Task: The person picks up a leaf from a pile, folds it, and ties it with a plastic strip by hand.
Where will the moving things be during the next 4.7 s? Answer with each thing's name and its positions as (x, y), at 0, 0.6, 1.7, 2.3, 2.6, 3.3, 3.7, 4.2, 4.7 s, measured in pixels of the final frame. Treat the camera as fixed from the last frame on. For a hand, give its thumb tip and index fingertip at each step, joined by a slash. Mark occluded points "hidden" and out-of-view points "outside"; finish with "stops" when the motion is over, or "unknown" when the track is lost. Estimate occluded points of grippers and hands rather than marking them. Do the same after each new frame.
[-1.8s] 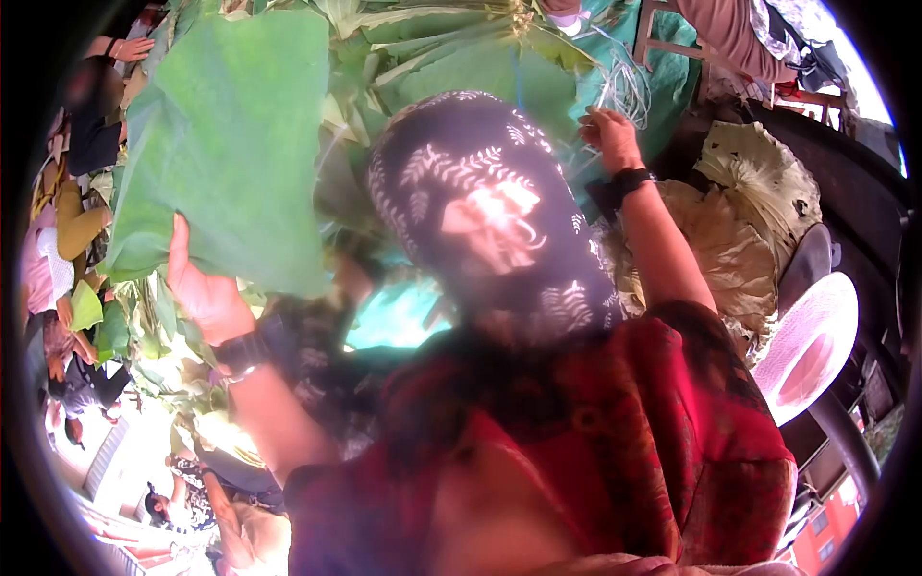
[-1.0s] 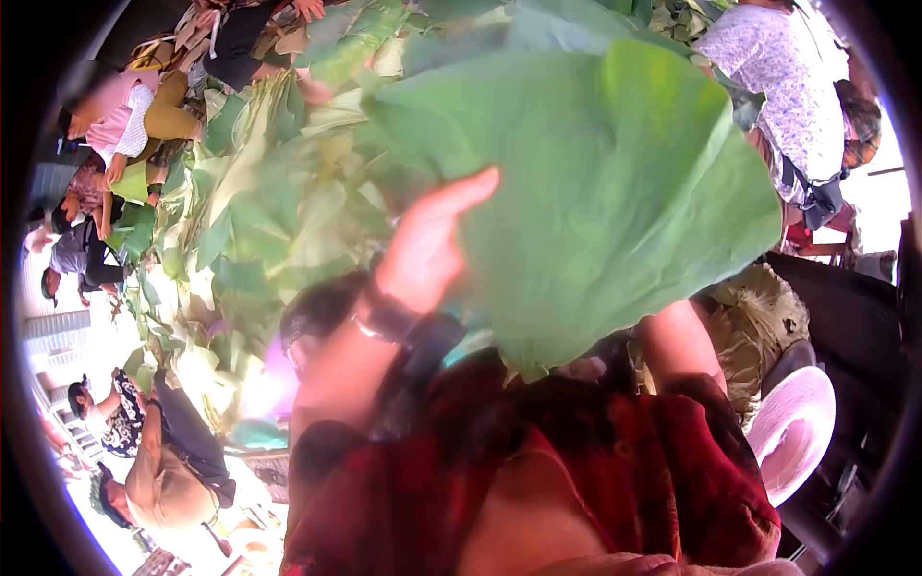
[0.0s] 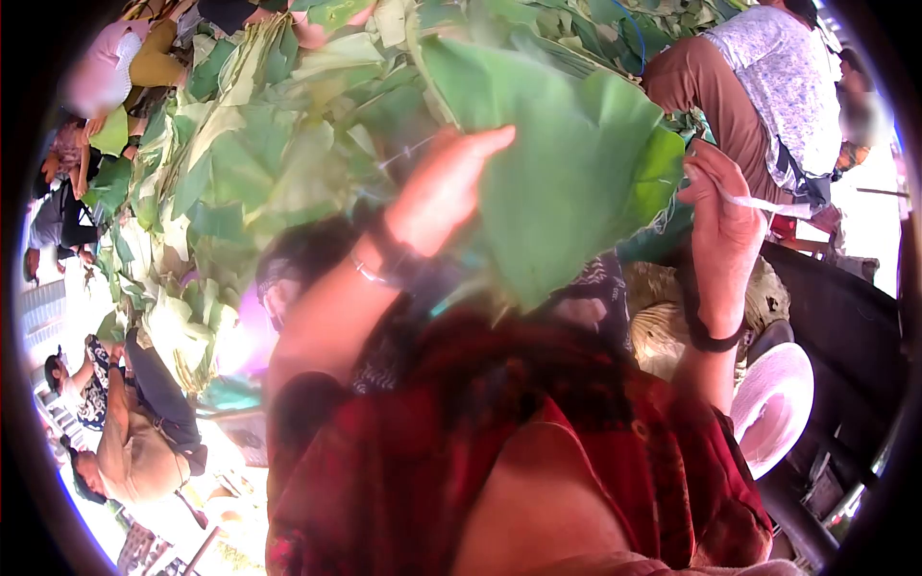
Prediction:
large green lotus leaf: (562, 166) (508, 148) (517, 177) stops
white plastic strip: (756, 204) (536, 90) (517, 80) (513, 116) (506, 122) (504, 133) (491, 107) (494, 120) (518, 109)
left hand: (515, 131)/(525, 118) (461, 121)/(457, 102) (512, 134)/(542, 103) (482, 127)/(487, 117) (482, 140)/(481, 135) (488, 132)/(479, 131) (493, 102)/(498, 119) (489, 95)/(494, 95) (506, 120)/(507, 113)
right hand: (695, 173)/(696, 150) (524, 122)/(510, 108) (517, 128)/(512, 120) (510, 123)/(505, 143) (510, 128)/(500, 136) (517, 135)/(499, 117) (520, 128)/(503, 103) (521, 146)/(496, 132) (520, 111)/(505, 107)

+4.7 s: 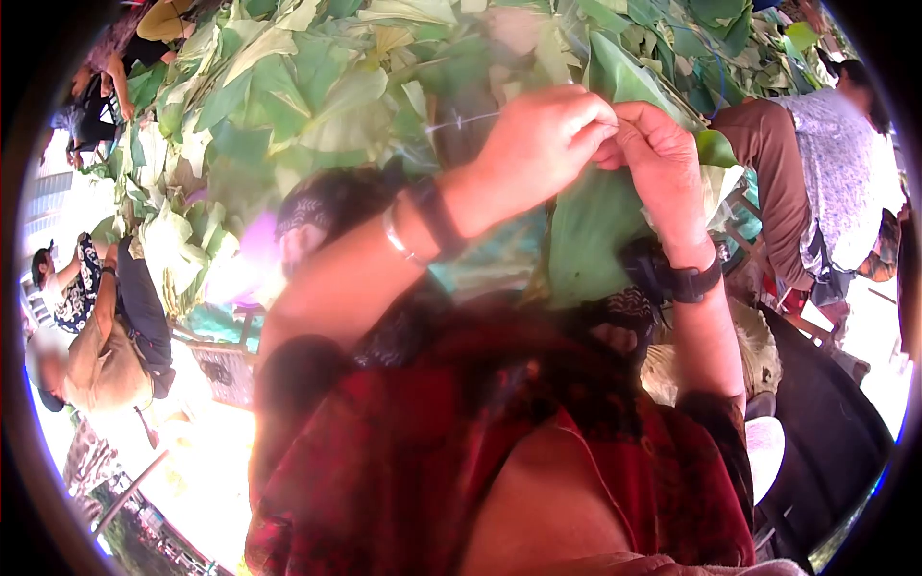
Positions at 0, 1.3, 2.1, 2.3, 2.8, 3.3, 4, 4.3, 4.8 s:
white plastic strip: (617, 124) (616, 133) (614, 126) (614, 123) (614, 131) (615, 136) (626, 143) (635, 149) (632, 154)
left hand: (604, 132)/(608, 125) (597, 137)/(602, 121) (605, 120)/(610, 113) (605, 123)/(609, 117) (605, 125)/(608, 123) (604, 126)/(603, 124) (601, 126)/(603, 126) (621, 141)/(624, 137) (619, 142)/(618, 143)
right hand: (615, 126)/(600, 116) (621, 142)/(619, 126) (626, 128)/(626, 113) (623, 127)/(627, 115) (627, 132)/(623, 121) (633, 145)/(636, 139) (656, 158)/(653, 153) stops

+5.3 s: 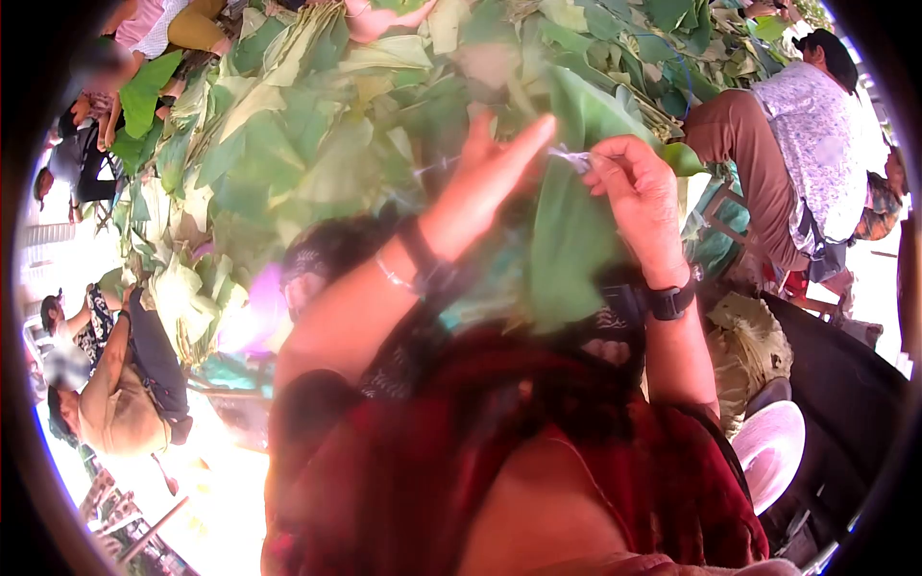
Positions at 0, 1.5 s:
large green lotus leaf: (576, 202) (463, 126)
left hand: (545, 128)/(527, 121) (444, 130)/(429, 122)
right hand: (598, 170)/(594, 155) (654, 168)/(644, 159)

